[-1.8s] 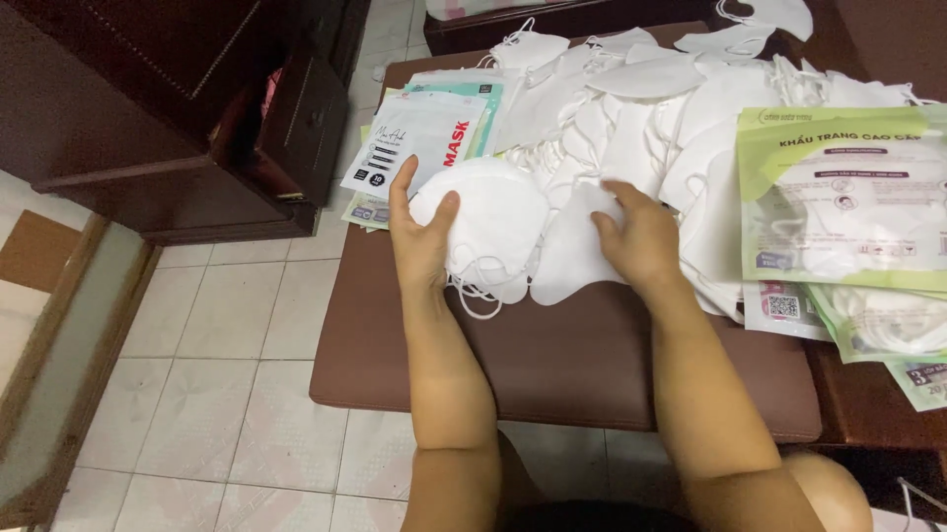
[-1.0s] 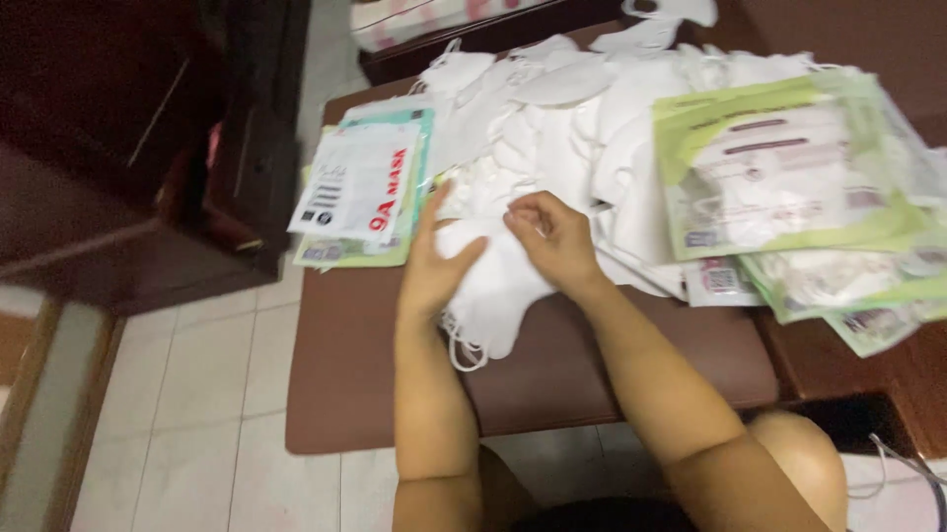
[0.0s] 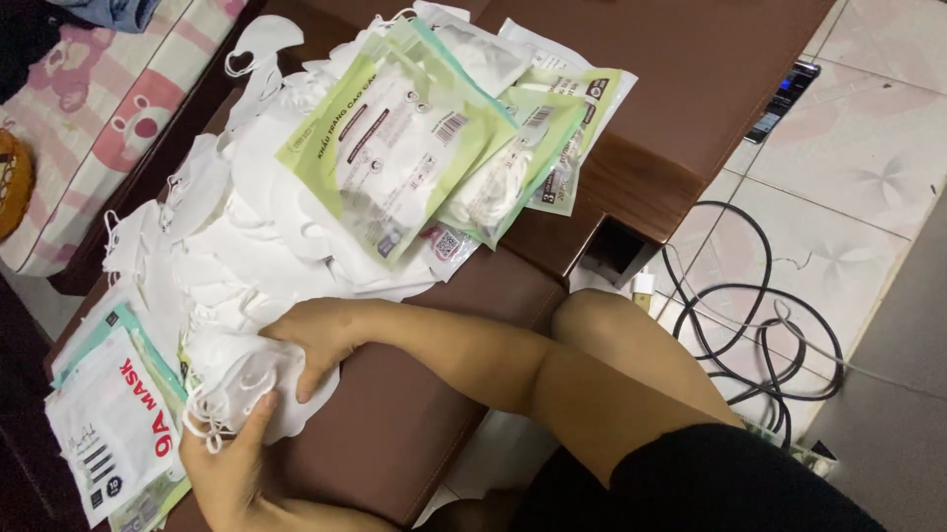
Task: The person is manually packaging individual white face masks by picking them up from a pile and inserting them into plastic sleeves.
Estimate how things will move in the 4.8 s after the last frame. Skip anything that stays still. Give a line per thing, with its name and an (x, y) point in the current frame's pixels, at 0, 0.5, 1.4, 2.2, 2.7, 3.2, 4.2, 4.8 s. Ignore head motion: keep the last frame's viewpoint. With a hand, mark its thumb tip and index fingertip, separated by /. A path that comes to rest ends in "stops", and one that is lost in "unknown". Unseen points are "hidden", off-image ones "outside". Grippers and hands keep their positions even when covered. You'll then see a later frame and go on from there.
stack of white face masks: (249, 378) (254, 377) (241, 382) (250, 379) (226, 392) stops
left hand: (266, 400)/(227, 386) (286, 414)/(206, 376) (261, 383)/(216, 374) (213, 404)/(213, 380) (200, 402)/(210, 376) stops
right hand: (313, 401)/(281, 361) (312, 382)/(284, 364) (307, 374)/(281, 341) (276, 353)/(237, 302) (291, 375)/(263, 346) (280, 352)/(259, 339) (297, 383)/(262, 347) (268, 376)/(221, 328)

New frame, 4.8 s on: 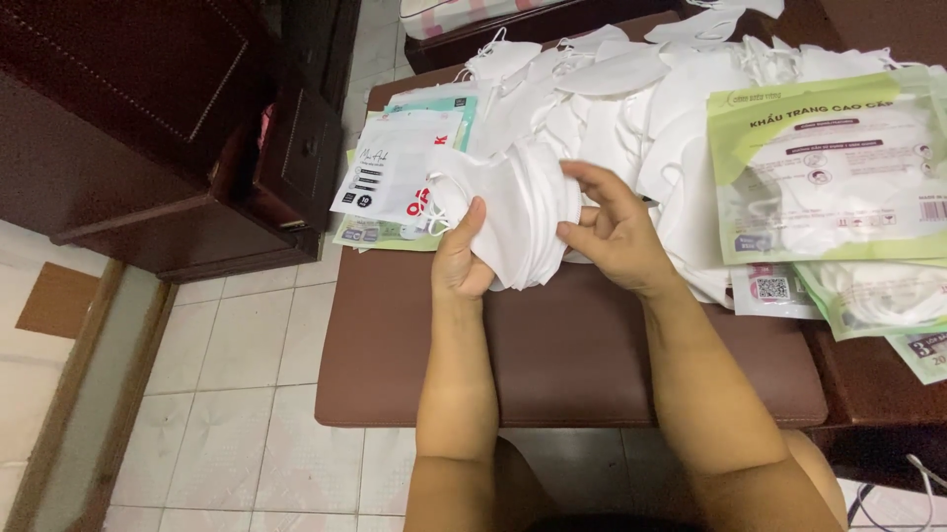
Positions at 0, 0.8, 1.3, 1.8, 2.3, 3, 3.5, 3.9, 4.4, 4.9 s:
stack of white face masks: (507, 211) (508, 210) (509, 212) (509, 212) (507, 214) (508, 215) (518, 210) (526, 193) (553, 200) (519, 187)
left hand: (478, 199)/(493, 189) (479, 204)/(492, 191) (478, 202)/(494, 191) (481, 203)/(493, 191) (485, 213)/(482, 193) (487, 210)/(484, 191) (517, 204)/(477, 205) (538, 217)/(509, 199) (537, 250)/(524, 191) (529, 217)/(494, 187)
right hand: (557, 229)/(563, 164) (563, 219)/(552, 193) (561, 226)/(554, 188) (555, 223)/(552, 186) (569, 204)/(557, 188) (565, 211)/(556, 179) (540, 230)/(549, 183) (549, 230)/(561, 192) (566, 253)/(572, 215) (548, 217)/(579, 160)

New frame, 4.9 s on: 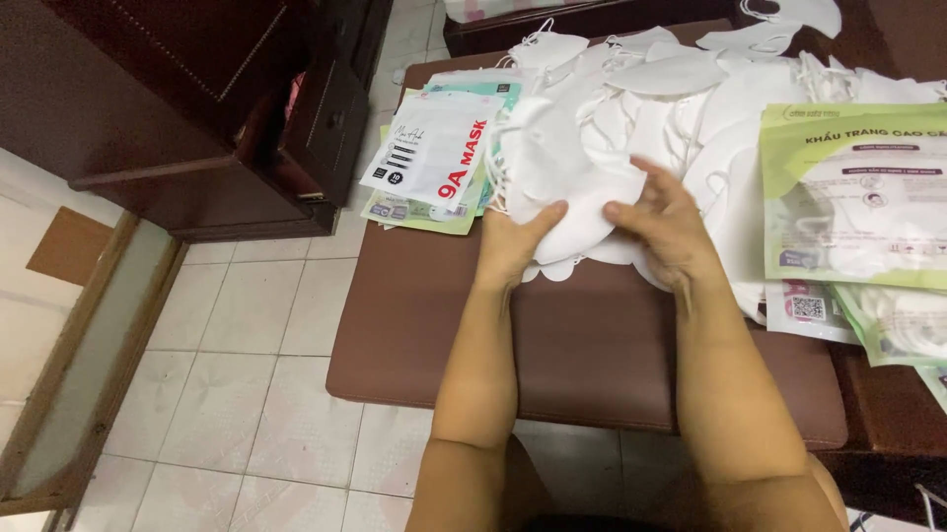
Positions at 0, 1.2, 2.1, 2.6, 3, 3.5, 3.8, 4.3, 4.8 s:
stack of white face masks: (565, 180) (639, 158) (669, 136) (593, 181) (568, 218) (493, 300) (496, 311) (489, 301) hidden
white 9A MASK plastic pouch: (432, 148) (441, 128) (498, 255) (437, 321) (433, 318) (398, 323) (390, 322) (421, 321) (438, 306)
left hand: (574, 211)/(538, 178) (430, 181)/(426, 176) (454, 205)/(446, 207) (498, 334)/(476, 309) (474, 338)/(467, 315) (426, 321)/(418, 305) (418, 310)/(414, 299) (454, 315)/(449, 292) (518, 329)/(511, 304)
right hand: (594, 213)/(628, 160) (640, 189)/(657, 160) (666, 179)/(678, 148) (606, 215)/(622, 170) (580, 242)/(581, 184) (514, 298)/(501, 270) (528, 304)/(508, 284) (487, 308)/(480, 275) (477, 311)/(469, 278)

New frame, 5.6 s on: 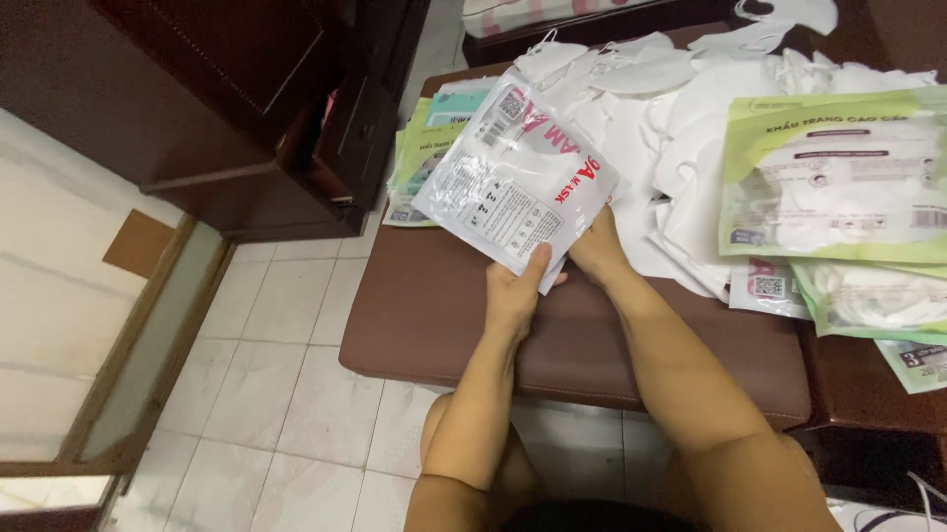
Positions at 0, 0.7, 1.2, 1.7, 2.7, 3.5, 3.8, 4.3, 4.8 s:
white 9A MASK plastic pouch: (515, 180) (555, 120) (553, 124) (566, 121) (589, 130) (549, 212) (536, 167) (584, 220) (663, 175)
left hand: (548, 242)/(548, 246) (556, 199)/(548, 189) (578, 207)/(556, 185) (579, 212)/(556, 186) (551, 187)/(536, 161) (494, 228)/(469, 186) (482, 207)/(463, 178) (530, 287)/(520, 249) (508, 197)/(508, 189)
right hand: (540, 213)/(544, 192) (605, 173)/(610, 160) (609, 171)/(615, 162) (611, 169)/(613, 158) (593, 193)/(590, 169) (594, 228)/(589, 195) (564, 219)/(561, 182) (587, 225)/(586, 196) (687, 190)/(757, 122)

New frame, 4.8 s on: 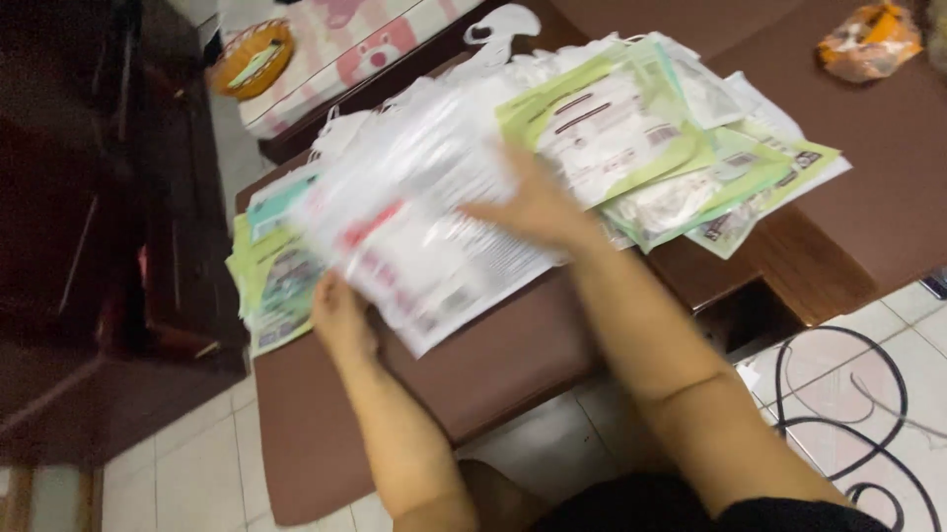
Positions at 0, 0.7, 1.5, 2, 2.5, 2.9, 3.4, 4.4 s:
white 9A MASK plastic pouch: (429, 214) (572, 140) (535, 167) (564, 96) stops
small bunch of white face masks: hidden (399, 271) (446, 290) (385, 315) (368, 329) (390, 338) (402, 339) (380, 290)
left hand: (347, 278)/(345, 270) (435, 205)/(418, 201) (432, 303)/(425, 289) (375, 345)/(329, 309) (348, 337)/(339, 320) (365, 342)/(363, 325) (381, 321)/(385, 318) (349, 315)/(351, 292)
right hand: (470, 211)/(495, 137) (609, 115)/(618, 60) (485, 268)/(508, 212) (505, 233)/(507, 197) (441, 249)/(444, 244) (436, 251)/(442, 250) (412, 351)/(421, 349) (429, 260)/(433, 224)

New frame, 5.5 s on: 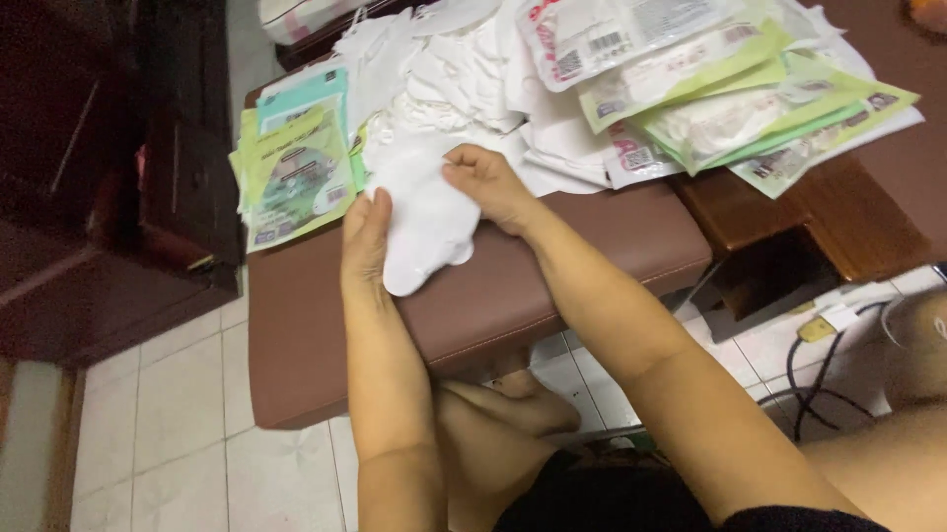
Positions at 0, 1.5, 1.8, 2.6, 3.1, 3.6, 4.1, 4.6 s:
small bunch of white face masks: (425, 211) (384, 198) stops
left hand: (380, 191)/(390, 179) (354, 187)/(349, 178) (351, 189)/(347, 178) (353, 190)/(349, 177) stops
right hand: (446, 168)/(446, 165) (468, 153)/(471, 148) (468, 153)/(471, 148) (448, 175)/(454, 150) (467, 166)/(463, 168) (446, 201)/(460, 171) stops

